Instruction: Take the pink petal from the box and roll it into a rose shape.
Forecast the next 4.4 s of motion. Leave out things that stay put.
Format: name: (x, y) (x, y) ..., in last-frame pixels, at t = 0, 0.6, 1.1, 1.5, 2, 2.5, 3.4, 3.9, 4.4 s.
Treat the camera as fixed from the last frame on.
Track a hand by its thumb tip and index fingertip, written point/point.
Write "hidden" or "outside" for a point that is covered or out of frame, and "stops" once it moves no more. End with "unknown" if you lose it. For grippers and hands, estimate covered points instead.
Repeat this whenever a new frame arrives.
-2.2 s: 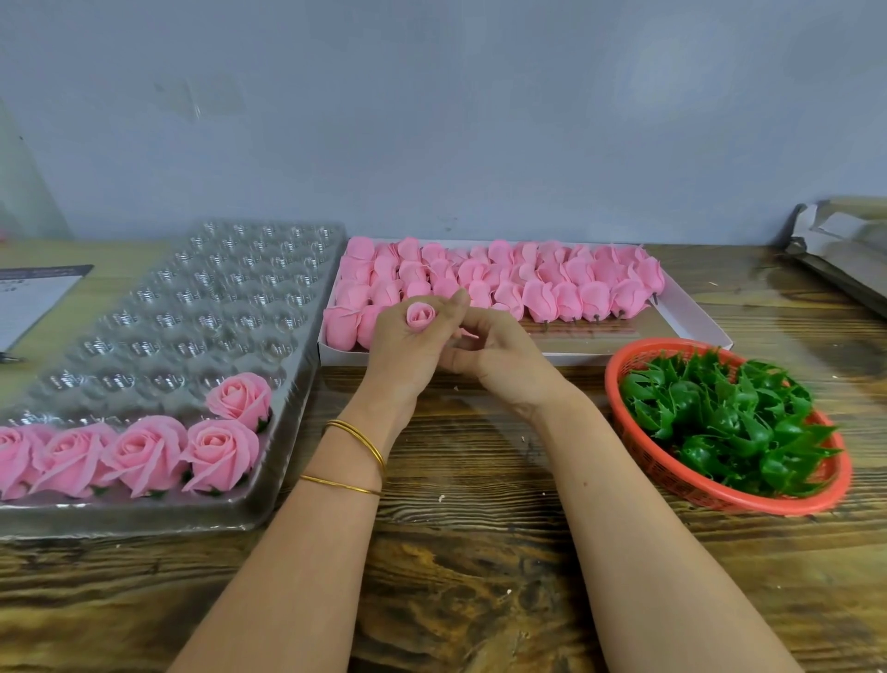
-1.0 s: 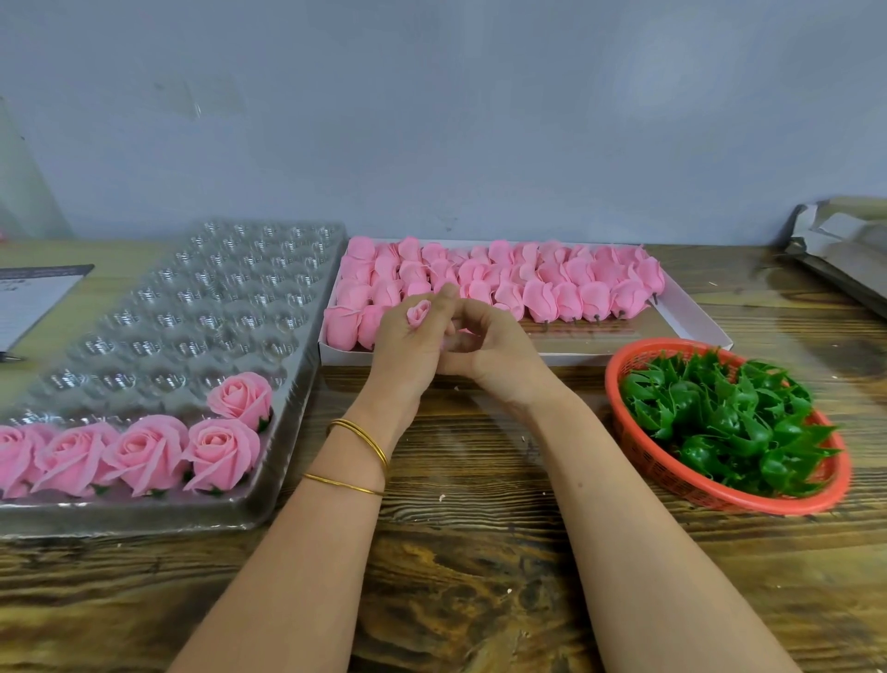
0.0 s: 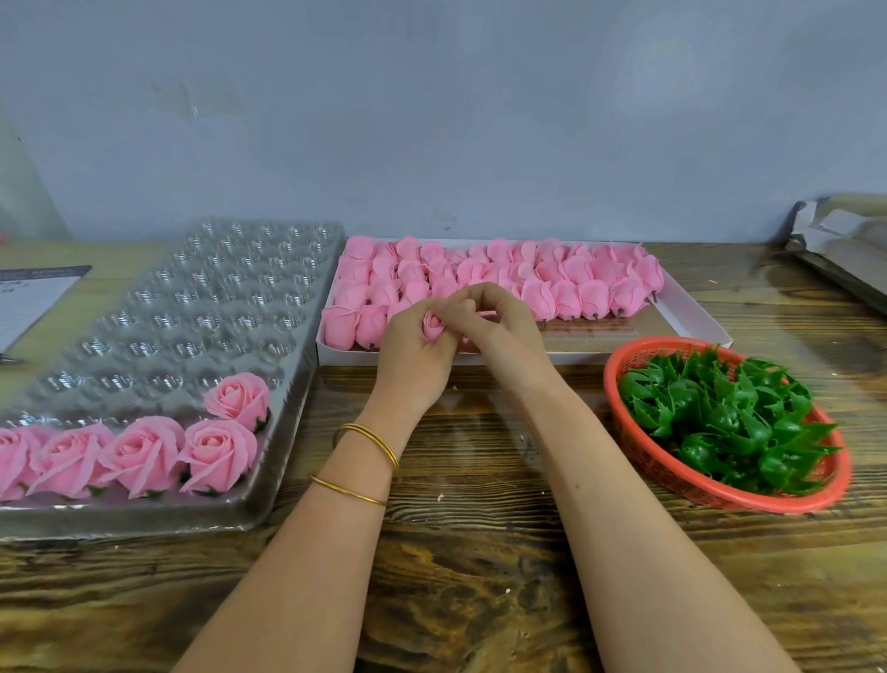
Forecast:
pink rose bud: (432, 325) (430, 331) (412, 311) (422, 315) (418, 314) (422, 313) (435, 328) (428, 332) (411, 314)
left hand: (464, 302)/(478, 317) (463, 299)/(476, 314) (446, 278)/(450, 309) (474, 297)/(471, 319) (462, 290)/(465, 317) (469, 296)/(473, 321) (467, 310)/(475, 313) (473, 308)/(484, 308) (448, 287)/(438, 309)
right hand: (434, 308)/(446, 313) (431, 314)/(441, 315) (423, 367)/(419, 327) (428, 359)/(420, 321) (430, 367)/(416, 327) (430, 362)/(426, 326) (434, 307)/(438, 312) (426, 314)/(432, 316) (440, 356)/(431, 328)

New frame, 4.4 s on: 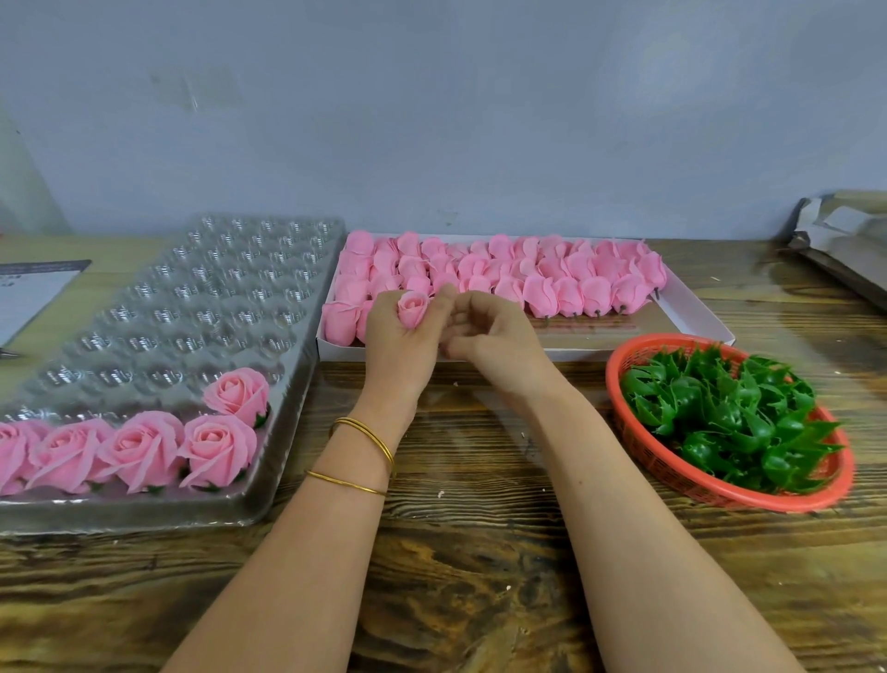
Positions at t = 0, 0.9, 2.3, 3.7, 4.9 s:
pink rose bud: (412, 309) (415, 309) (420, 309) (417, 313) (429, 318)
left hand: (449, 283)/(440, 305) (456, 279)/(458, 328) (454, 275)/(467, 313) (460, 285)/(462, 322) (449, 298)/(469, 319)
right hand: (441, 352)/(433, 324) (425, 354)/(416, 326) (423, 355)/(425, 324) (428, 352)/(415, 322) (436, 302)/(445, 311)

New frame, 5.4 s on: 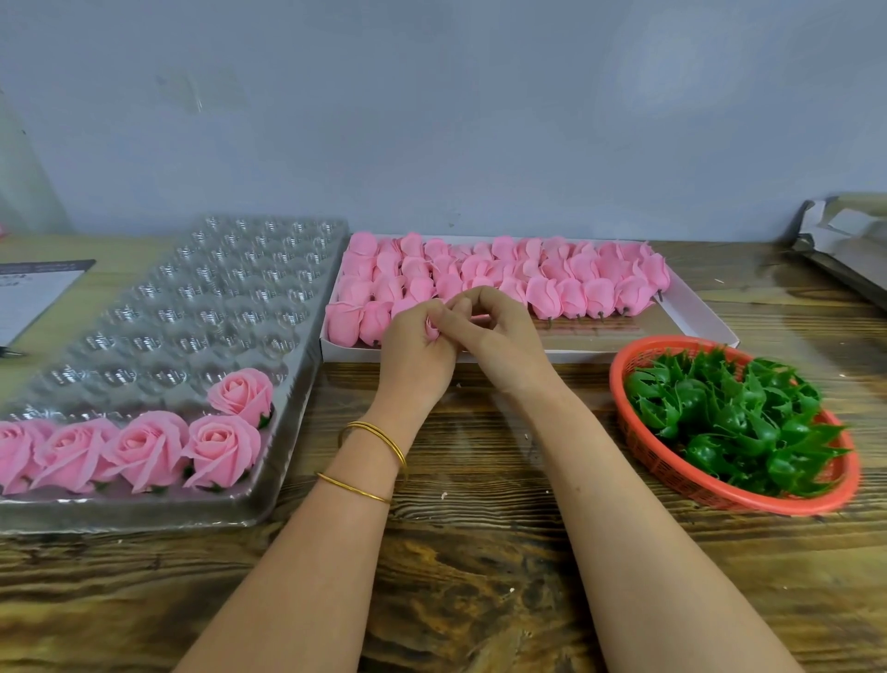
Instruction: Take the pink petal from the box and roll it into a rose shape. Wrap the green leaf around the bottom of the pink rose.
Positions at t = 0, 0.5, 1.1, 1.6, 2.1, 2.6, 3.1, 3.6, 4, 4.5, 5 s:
pink rose bud: (431, 329) (434, 329) (435, 329) (421, 311) (424, 313) (422, 312) (423, 313) (414, 312) stops
left hand: (458, 302)/(465, 332) (471, 296)/(479, 323) (471, 300)/(476, 330) (455, 276)/(450, 322) (469, 285)/(467, 314) (456, 274)/(463, 325) (464, 277)/(468, 325) (438, 272)/(455, 326) (433, 277)/(447, 338) stops
right hand: (431, 312)/(451, 322) (434, 314)/(448, 320) (434, 316)/(445, 318) (439, 353)/(435, 325) (430, 357)/(422, 318) (424, 357)/(429, 318) (431, 350)/(422, 327) (473, 323)/(464, 302) (534, 288)/(522, 282) (655, 354)/(642, 350) (646, 383)/(633, 373)

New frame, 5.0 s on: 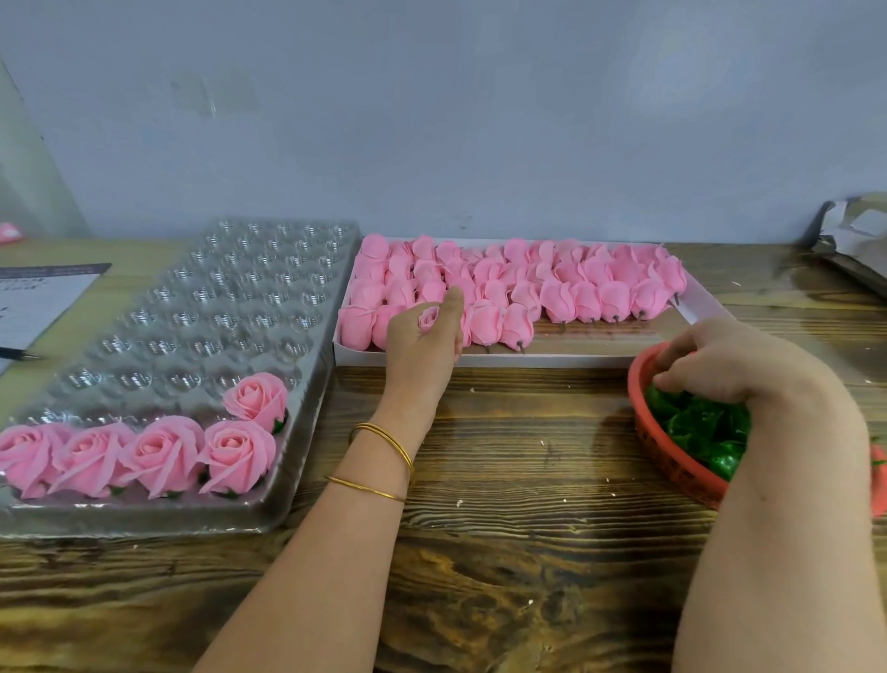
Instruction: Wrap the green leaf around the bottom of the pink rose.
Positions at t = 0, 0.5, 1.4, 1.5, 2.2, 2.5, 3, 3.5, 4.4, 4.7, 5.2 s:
pink rose bud: (428, 319) (428, 318) (428, 319) (428, 319) (423, 317) (410, 313) (402, 312) (423, 327) (441, 330) stops
green plastic leaf calyx: hidden hidden (665, 293) (631, 287) (475, 311) (465, 322) (467, 330) (465, 344) (456, 341) (455, 341) (452, 349)
left hand: (452, 285)/(456, 340) (451, 285)/(460, 340) (453, 287)/(460, 343) (453, 286)/(460, 342) (447, 282)/(463, 337) (434, 278)/(451, 329) (422, 276)/(445, 331) (410, 269)/(454, 305) (436, 272)/(474, 317) (439, 272)/(475, 318) (441, 275)/(473, 325)
right hand: (665, 389)/(651, 379) (666, 370)/(663, 361) (635, 317)/(638, 286) (603, 307)/(606, 282) (460, 313)/(450, 306) (442, 328)/(442, 325) (457, 331)/(446, 327) (462, 361)/(458, 327) (440, 363)/(452, 334) (441, 365)/(452, 337) (451, 352)/(443, 333)

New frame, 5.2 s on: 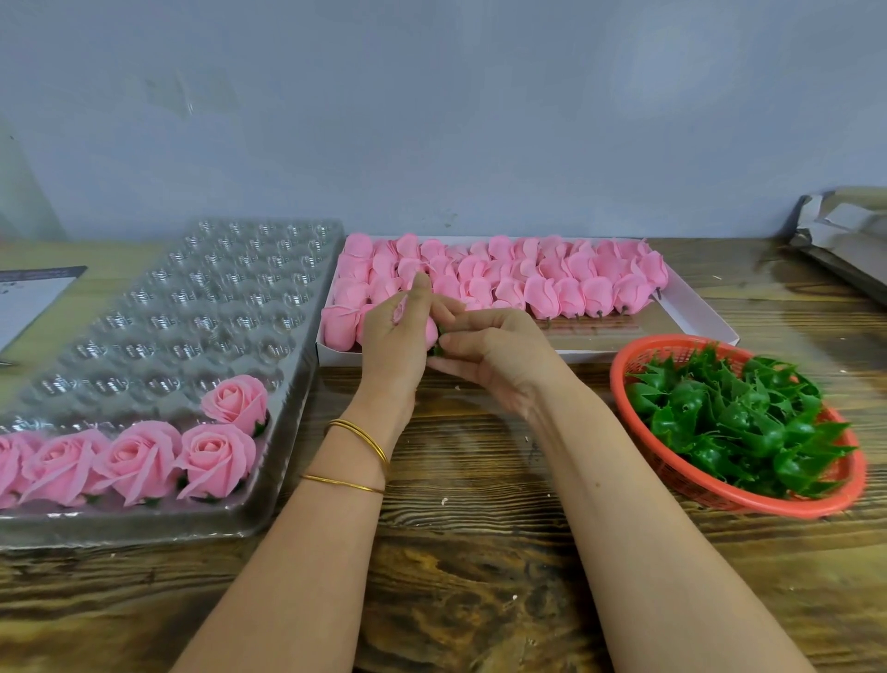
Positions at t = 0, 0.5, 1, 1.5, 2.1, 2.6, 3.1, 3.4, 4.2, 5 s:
left hand: (423, 273)/(455, 323) (423, 273)/(454, 325) (422, 270)/(460, 309) (423, 270)/(463, 297) (419, 266)/(460, 293) (424, 272)/(447, 324) (421, 269)/(450, 318) (424, 270)/(463, 293) (430, 271)/(448, 325) (429, 269)/(466, 282)

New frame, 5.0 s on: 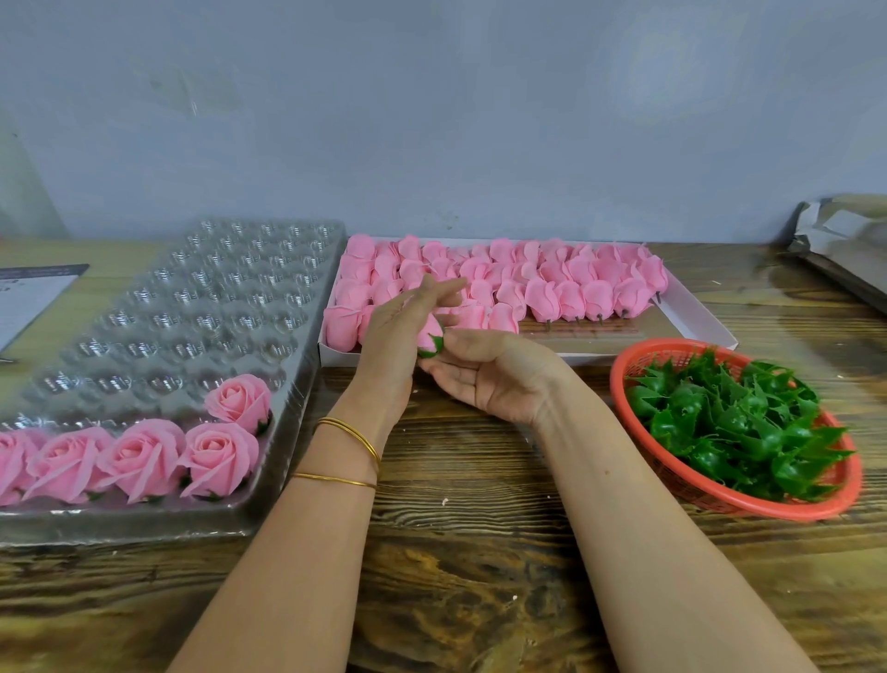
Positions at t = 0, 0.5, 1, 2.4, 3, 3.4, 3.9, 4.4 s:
pink rose bud: (428, 332) (431, 334) (432, 338) (422, 311) (450, 328) (446, 336) (435, 330) (442, 315)
left hand: (432, 271)/(468, 284) (444, 272)/(478, 283) (455, 282)/(486, 291) (466, 292)/(472, 309) (469, 316)/(475, 335) (455, 331)/(465, 347) (449, 317)/(463, 338) (444, 317)/(462, 336)
right hand: (438, 344)/(429, 338) (439, 338)/(422, 329) (438, 349)/(426, 333) (438, 343)/(418, 313) (463, 290)/(452, 288) (434, 291)/(424, 334) (430, 292)/(425, 338) (419, 306)/(424, 336)

